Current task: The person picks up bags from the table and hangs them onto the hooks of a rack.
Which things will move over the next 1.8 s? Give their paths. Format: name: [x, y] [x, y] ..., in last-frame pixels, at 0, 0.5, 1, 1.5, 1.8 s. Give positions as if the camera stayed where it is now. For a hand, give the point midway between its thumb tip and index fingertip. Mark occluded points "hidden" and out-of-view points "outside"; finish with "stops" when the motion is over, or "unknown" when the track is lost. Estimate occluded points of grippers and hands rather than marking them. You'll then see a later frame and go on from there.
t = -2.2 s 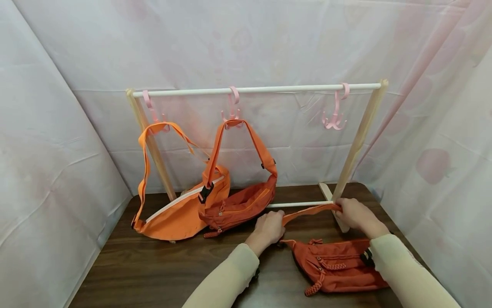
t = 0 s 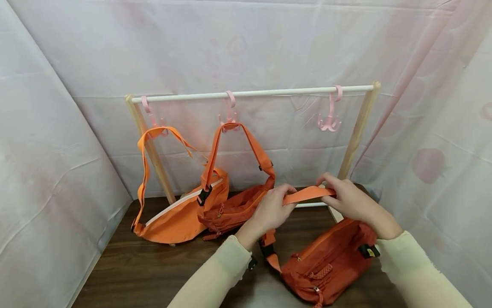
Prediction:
dark orange waist bag with braided zipper pulls: [326, 261] [319, 256] [311, 235] [316, 215] [317, 206]
left hand: [297, 198] [297, 187] [298, 172] [301, 149] [300, 139]
right hand: [320, 192] [327, 185] [339, 173] [352, 148] [354, 133]

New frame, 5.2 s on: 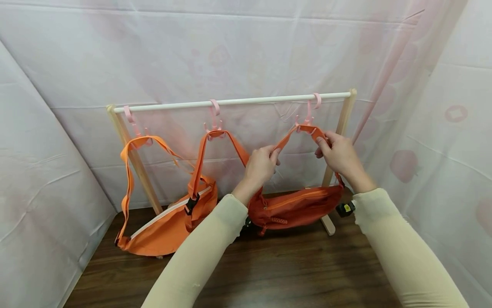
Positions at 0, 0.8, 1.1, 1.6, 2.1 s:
left hand: [281, 155] [281, 166] [280, 167] [278, 167] [274, 172]
right hand: [317, 140] [321, 141] [324, 143] [328, 145] [327, 151]

